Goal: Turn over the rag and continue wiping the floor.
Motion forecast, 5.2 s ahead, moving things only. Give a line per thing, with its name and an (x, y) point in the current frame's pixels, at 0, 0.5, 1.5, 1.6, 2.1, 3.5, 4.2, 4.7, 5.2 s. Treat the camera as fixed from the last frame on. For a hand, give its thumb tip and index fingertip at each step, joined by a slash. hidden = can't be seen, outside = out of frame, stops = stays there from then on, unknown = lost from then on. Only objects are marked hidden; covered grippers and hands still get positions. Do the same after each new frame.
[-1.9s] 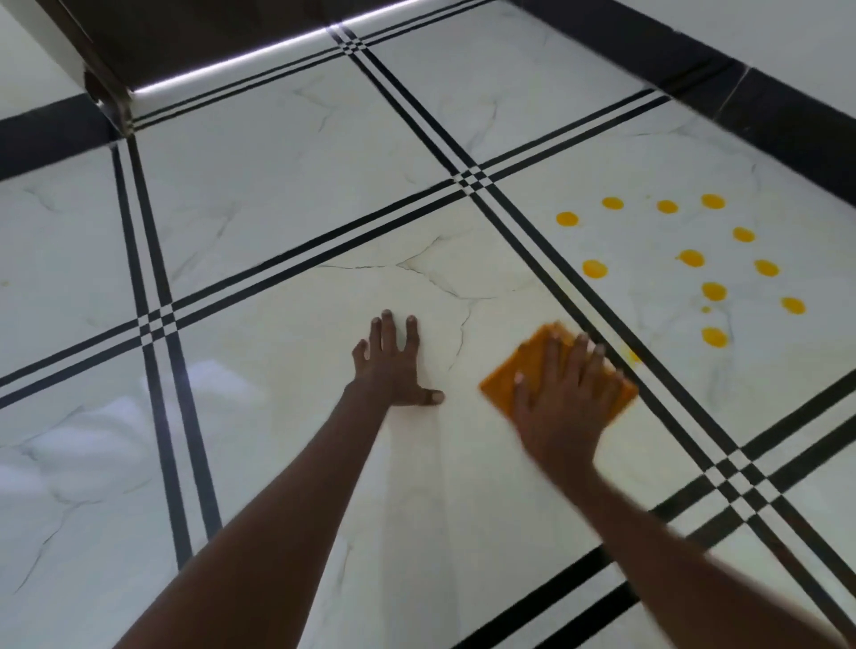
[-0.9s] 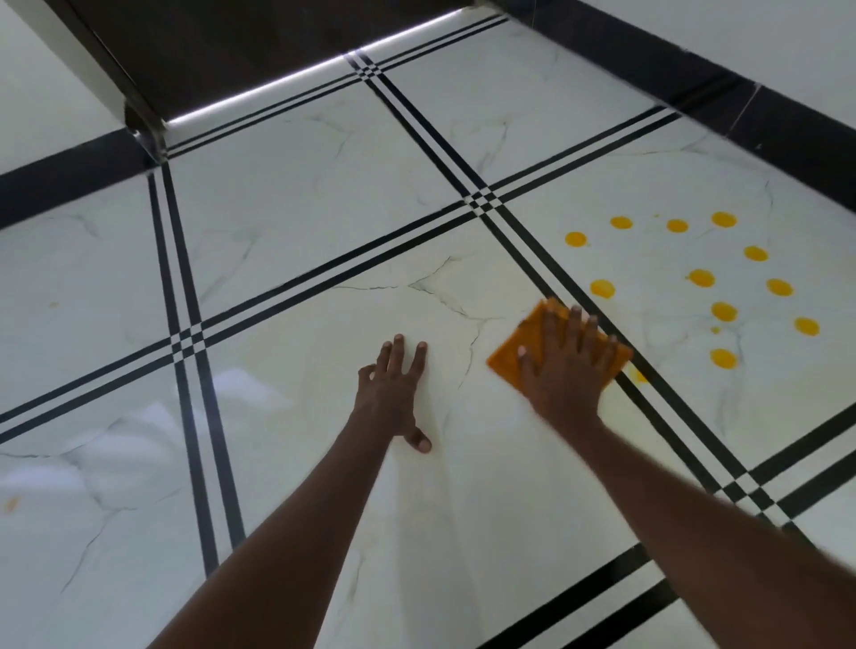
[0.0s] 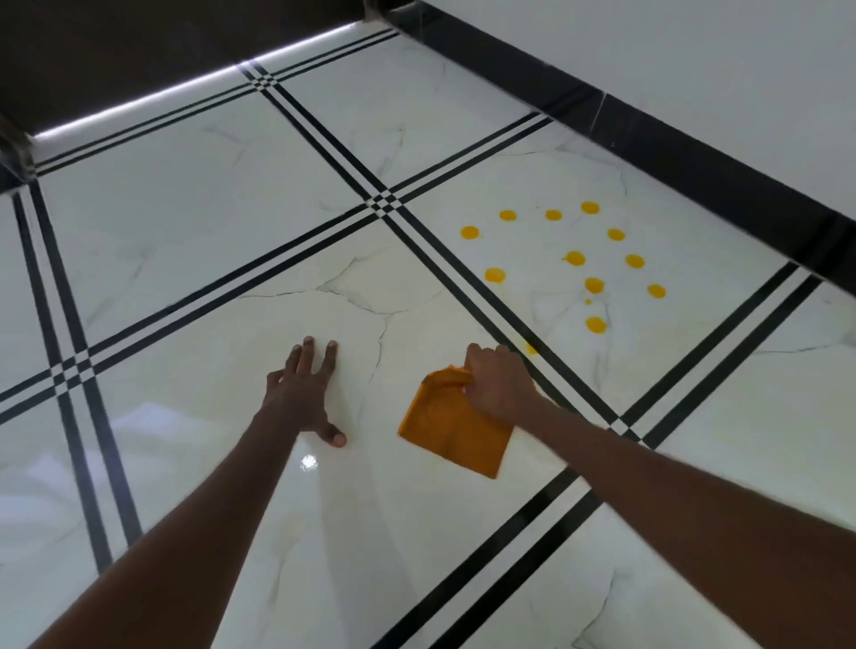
orange rag: (457, 420) (503, 257) (523, 361) (577, 348) (602, 324) (633, 261) (616, 217) (571, 245) (538, 273)
left hand: (346, 443)/(329, 336) (345, 445)/(330, 339) (413, 418)/(387, 324) (414, 418)/(388, 323) (438, 403)/(409, 320) (465, 337)/(445, 264) (442, 323)/(425, 246) stops
right hand: (464, 382)/(471, 366) (525, 289)/(512, 269) (507, 357)/(510, 321) (554, 339)/(567, 312) (592, 310)/(601, 293) (605, 247)/(633, 237) (590, 203)/(616, 195) (548, 248)/(556, 227) (509, 282)/(513, 249)

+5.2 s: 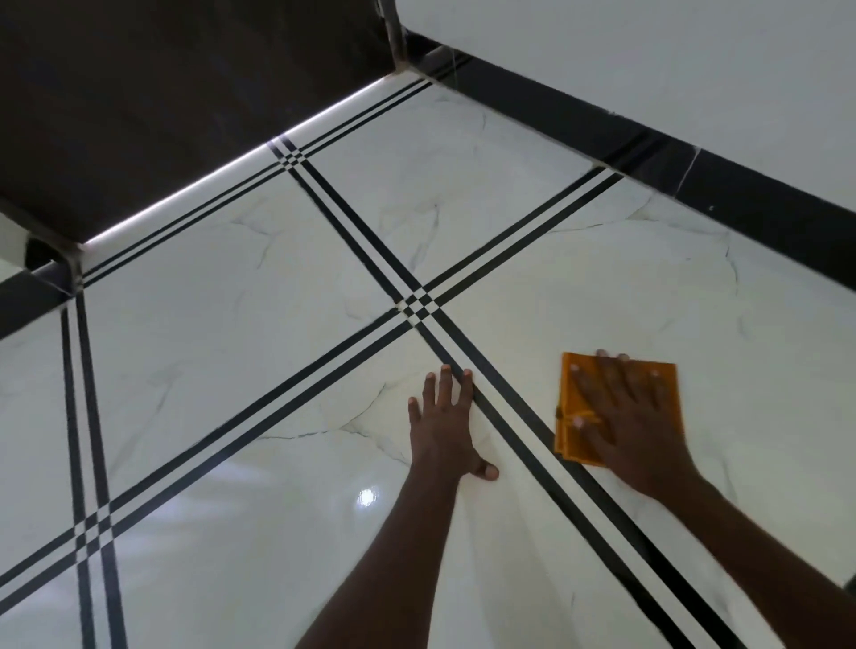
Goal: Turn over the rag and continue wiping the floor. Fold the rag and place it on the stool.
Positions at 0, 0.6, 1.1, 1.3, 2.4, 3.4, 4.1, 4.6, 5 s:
orange rag: (619, 411) (656, 447) (658, 440) (660, 420) (511, 467) outside hidden hidden hidden
left hand: (492, 469)/(463, 367) (492, 468)/(461, 373) (469, 536)/(443, 428) (469, 534)/(441, 426) (441, 542)/(400, 454) unknown
right hand: (579, 422)/(581, 371) (621, 452)/(618, 398) (620, 450)/(615, 398) (617, 419)/(636, 375) (460, 484)/(493, 416) outside unknown

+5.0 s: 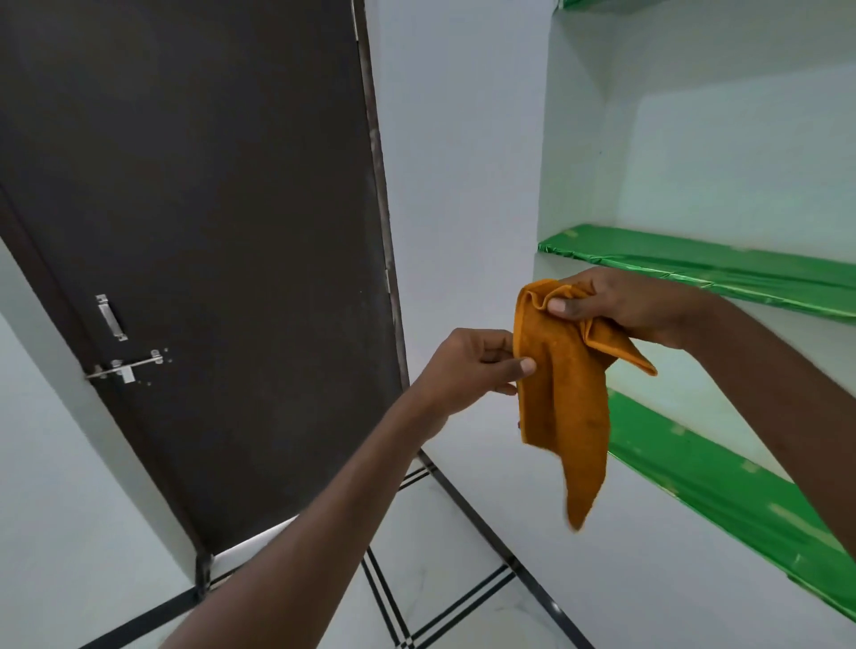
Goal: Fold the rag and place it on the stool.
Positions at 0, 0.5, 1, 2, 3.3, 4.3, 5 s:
orange rag: (567, 375) (496, 410) (483, 393) (527, 282) (650, 321) (569, 263) (584, 272)
left hand: (529, 357)/(531, 353) (491, 352)/(495, 352) (481, 302)/(480, 312) (388, 193)/(390, 188) (557, 376)/(538, 367) (449, 159)/(442, 175) (452, 192)/(445, 189)
right hand: (544, 307)/(539, 321) (500, 363)/(518, 361) (493, 313)/(497, 317) (687, 197)/(694, 196) (703, 149)/(707, 136) (752, 173)/(745, 167) (744, 180)/(761, 177)

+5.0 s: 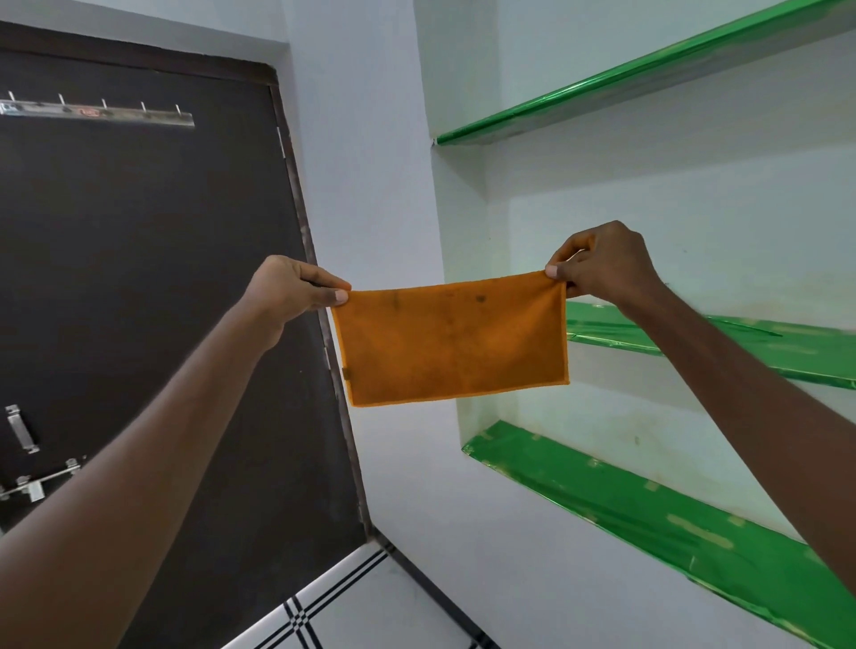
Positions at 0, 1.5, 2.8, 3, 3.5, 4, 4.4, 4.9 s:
orange rag: (453, 339) (450, 398) hidden hidden hidden hidden hidden hidden
left hand: (347, 289)/(343, 287) (456, 327)/(452, 320) unknown
right hand: (543, 268)/(556, 265) (515, 274)/(475, 328) unknown

